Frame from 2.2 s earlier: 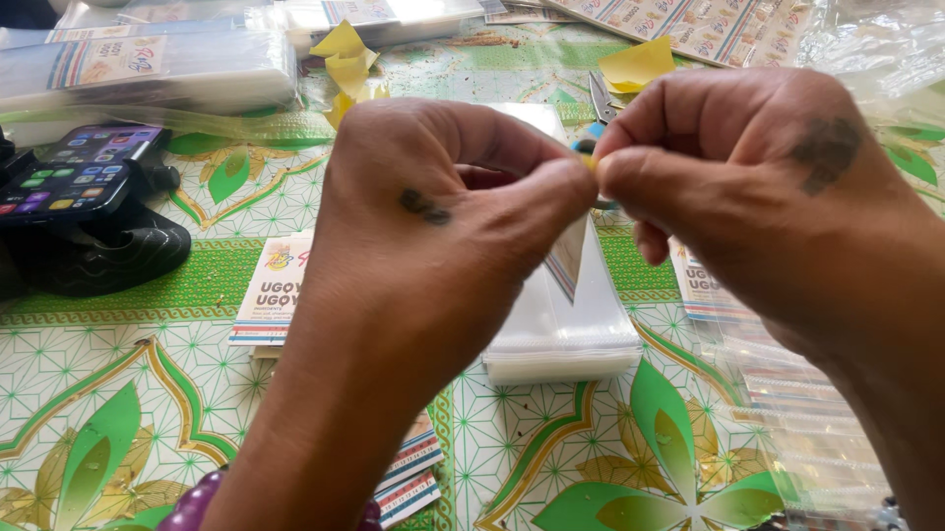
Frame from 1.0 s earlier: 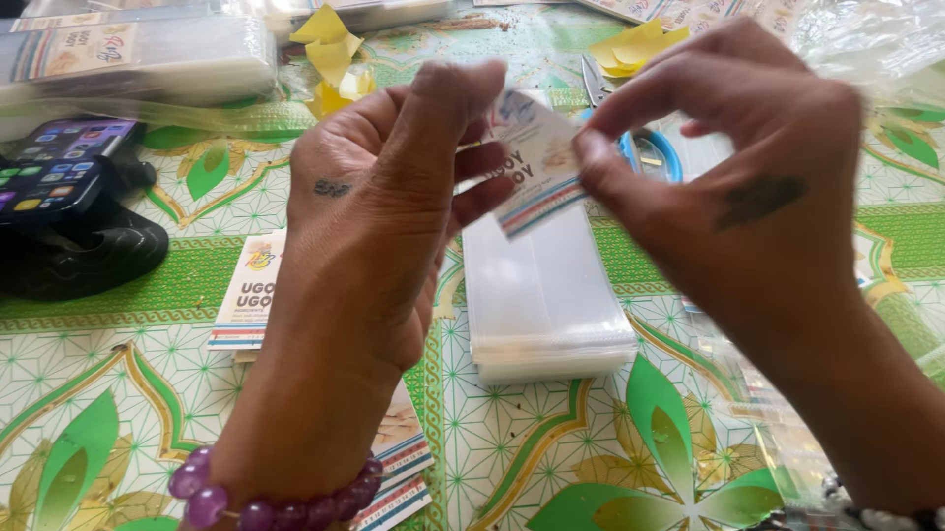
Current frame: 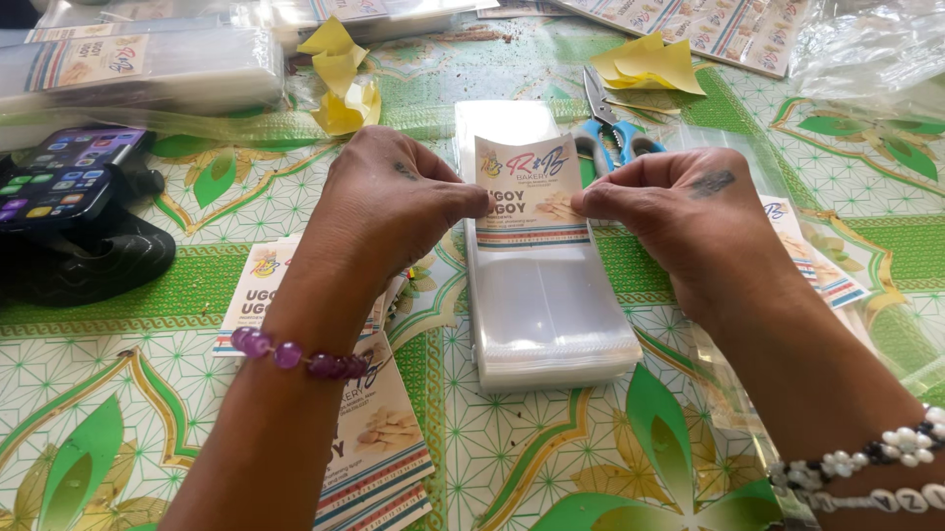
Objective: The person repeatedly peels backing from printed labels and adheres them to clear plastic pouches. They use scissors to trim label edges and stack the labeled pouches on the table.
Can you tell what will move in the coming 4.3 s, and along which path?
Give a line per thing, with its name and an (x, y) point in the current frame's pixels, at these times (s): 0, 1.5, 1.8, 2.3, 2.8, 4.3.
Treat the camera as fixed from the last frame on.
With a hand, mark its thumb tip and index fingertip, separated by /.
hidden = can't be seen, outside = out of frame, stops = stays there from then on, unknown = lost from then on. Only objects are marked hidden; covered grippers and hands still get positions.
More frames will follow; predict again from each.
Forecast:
printed bakery label: (529, 192) (522, 207) (549, 204) (728, 234) stops
clear plastic pouch: (540, 257) (535, 256) (560, 242) (732, 267) stops
printed bakery label: (372, 425) (372, 425) (372, 425) (332, 451) (370, 339) (481, 268)
left hand: (491, 199)/(462, 205) (492, 277)/(452, 162) (483, 293)/(449, 180) (391, 386)/(376, 337) (412, 257)/(409, 222) (554, 217)/(551, 221)
right hand: (585, 194)/(590, 191) (566, 224)/(597, 221) (593, 217)/(605, 228) (724, 172)/(750, 144) (452, 304)/(447, 290) (612, 195)/(595, 190)

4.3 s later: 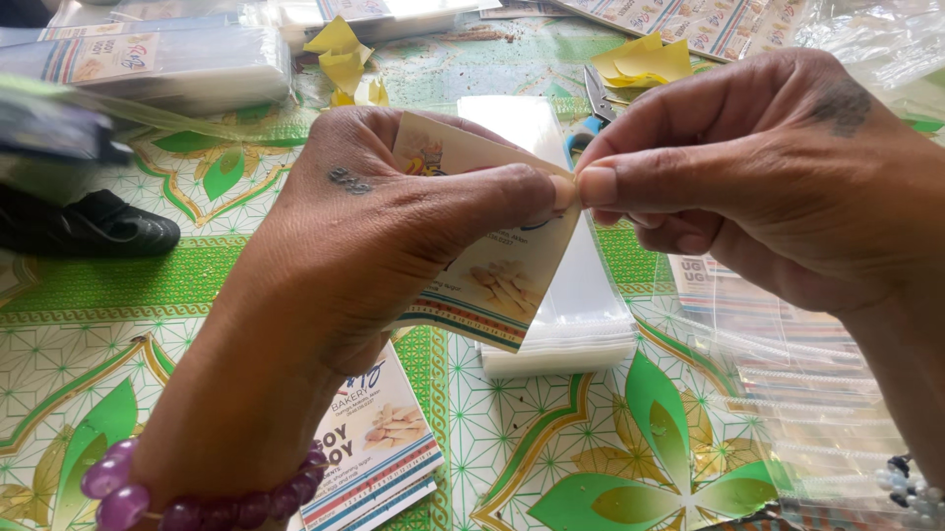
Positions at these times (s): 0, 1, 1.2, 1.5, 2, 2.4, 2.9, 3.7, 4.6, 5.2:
printed bakery label: (487, 236) (488, 151) (517, 161) (529, 118) (485, 107) (514, 132) (573, 75) (548, 110) (552, 138) (534, 174)
yellow backing paper: hidden hidden hidden (619, 112) (707, 65) (644, 66) stops
left hand: (555, 190)/(552, 199) (580, 150)/(537, 139) (554, 148)/(548, 170) (430, 53)/(456, 83) (397, 79)/(408, 94) (437, 93)/(441, 115) (495, 105)/(479, 135) (479, 84)/(467, 132) (509, 156)/(496, 176) (498, 192)/(474, 186)
right hand: (611, 176)/(595, 174) (591, 135)/(596, 146) (577, 103)/(563, 117) outside/(565, 60) (683, 57)/(693, 57) (635, 38)/(644, 37) (612, 75)/(623, 83) (618, 102)/(589, 104) (596, 135)/(593, 148) (558, 195)/(572, 190)

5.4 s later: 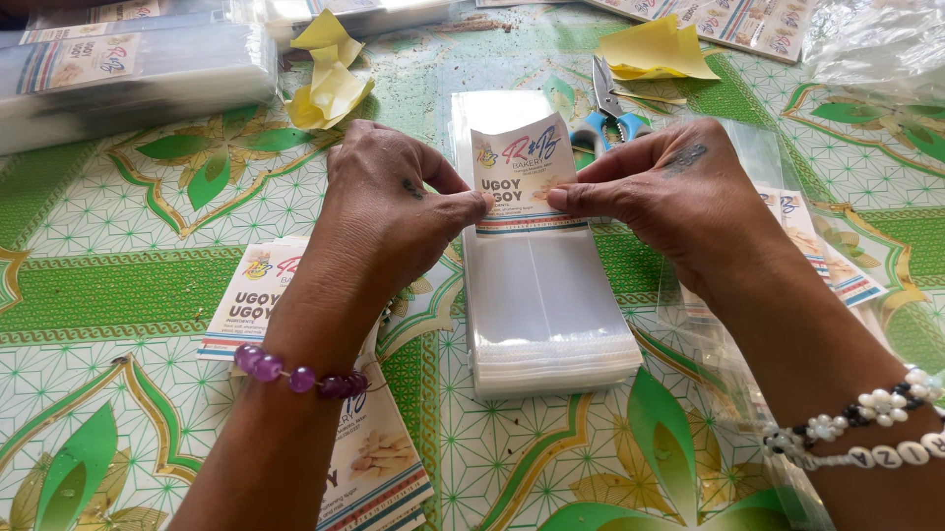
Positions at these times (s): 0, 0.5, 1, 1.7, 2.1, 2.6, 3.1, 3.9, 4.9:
printed bakery label: (526, 178) (519, 193) (515, 200) (757, 115) (696, 71) (722, 71) (725, 214) stops
clear plastic pouch: (537, 243) (537, 243) (529, 250) (758, 176) (694, 147) (722, 150) (732, 245) stops
printed bakery label: (375, 445) (375, 445) (375, 445) (375, 445) (320, 468) (271, 353) (396, 242) (517, 270) (494, 258)
left hand: (489, 202)/(463, 189) (489, 222)/(451, 189) (477, 224)/(449, 133) (298, 419)/(243, 409) (287, 459)/(229, 455) (213, 318)/(226, 284) (344, 177)/(353, 171) (463, 186)/(477, 196) (461, 172)/(470, 181)
right hand: (553, 202)/(565, 191) (550, 214)/(588, 185) (558, 238)/(591, 219) (827, 168)/(801, 196) (753, 158)/(720, 188) (764, 148)/(772, 135) (547, 314)/(525, 271) (562, 279)/(561, 188) (590, 208)/(581, 210)

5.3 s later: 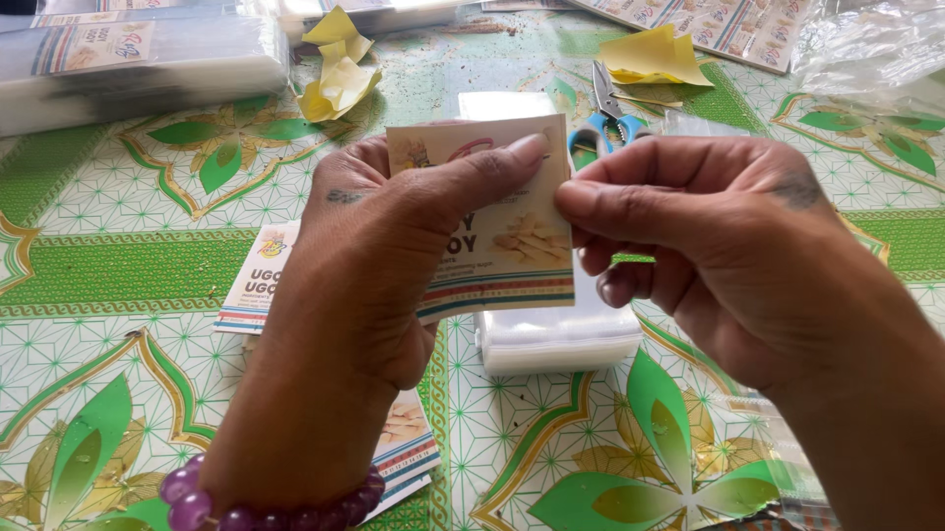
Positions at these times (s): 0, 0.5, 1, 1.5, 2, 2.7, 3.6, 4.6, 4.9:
printed bakery label: (484, 218) (496, 239) (505, 226) (545, 169) (588, 194) (535, 116) (488, 111) (540, 157) (535, 174)
yellow backing paper: hidden hidden hidden hidden (623, 146) (594, 90) (653, 53) stops
left hand: (520, 144)/(535, 140) (554, 165)/(566, 177) (574, 166)/(579, 178) (575, 92)/(501, 47) (564, 120)/(567, 152) (416, 76)/(445, 117) (397, 85)/(416, 107) (495, 162)/(482, 180) (492, 183)/(475, 187)
right hand: (596, 181)/(588, 187) (647, 139)/(625, 166) (667, 144)/(642, 170) (645, 121)/(639, 136) (665, 101)/(615, 116) (652, 95)/(635, 123) (615, 35)/(631, 23) (604, 155)/(608, 159) (587, 172)/(595, 173)

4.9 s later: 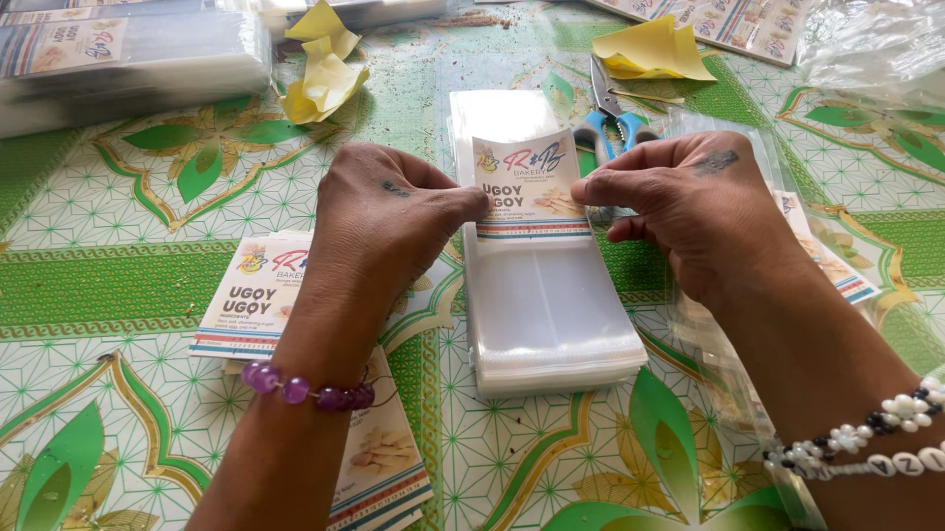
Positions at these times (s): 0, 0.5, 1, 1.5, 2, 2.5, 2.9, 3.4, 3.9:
printed bakery label: (530, 186) (530, 191) (526, 202) (523, 207) (726, 215) (723, 235) stops
clear plastic pouch: (540, 248) (540, 248) (540, 248) (539, 252) (732, 247) (737, 268) stops
printed bakery label: (375, 442) (375, 442) (375, 442) (375, 442) (375, 442) (343, 495) (463, 256) (487, 265) (490, 259)
left hand: (484, 198)/(466, 202) (495, 209)/(472, 209) (490, 232)/(481, 192) (489, 265)/(457, 174) (481, 268)/(451, 168) (484, 216)/(433, 89) (467, 160)/(496, 165) (533, 178)/(531, 182) (641, 142)/(606, 150)
right hand: (585, 183)/(594, 184) (576, 190)/(586, 189) (568, 222)/(559, 176) (562, 227)/(596, 239) (757, 224)/(821, 190) (390, 413)/(418, 415) (552, 210)/(568, 212) (637, 126)/(634, 150) (671, 128)/(654, 158)

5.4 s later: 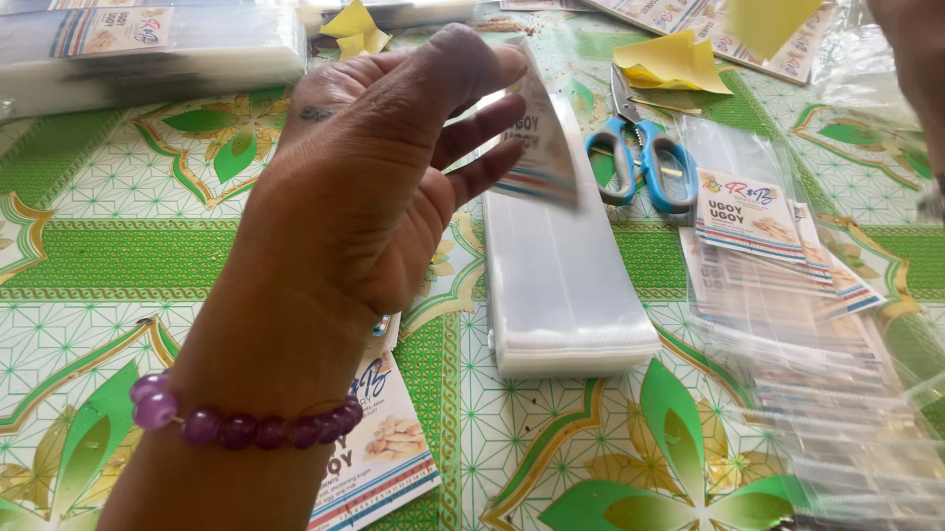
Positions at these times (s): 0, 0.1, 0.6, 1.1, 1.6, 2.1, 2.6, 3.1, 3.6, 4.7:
printed bakery label: (532, 133) (533, 130) (542, 133) (571, 101) (546, 184) (548, 189) (544, 196) (549, 203) (542, 200) hidden
yellow backing paper: (771, 21) (778, 13) (685, 57) stops
printed bakery label: (376, 440) (376, 440) (376, 440) (376, 440) (376, 440) (376, 440) (376, 440) (376, 440) (376, 440) (501, 187)
left hand: (475, 49)/(485, 60) (460, 45)/(471, 58) (490, 51)/(496, 60) (532, 125)/(511, 141) (504, 197)/(481, 194) (511, 204)/(487, 197) (516, 222)/(492, 181) (502, 246)/(508, 180) (498, 248)/(509, 176) (490, 120)/(484, 102)
right hand: (720, 59)/(732, 60) (703, 50)/(712, 48) (610, 99)/(642, 70) (636, 111)/(649, 103) (592, 195)/(608, 188) (584, 197)/(598, 192) (577, 209)/(592, 193) (583, 287)/(572, 199) (582, 309)/(572, 301) (611, 219)/(588, 207)

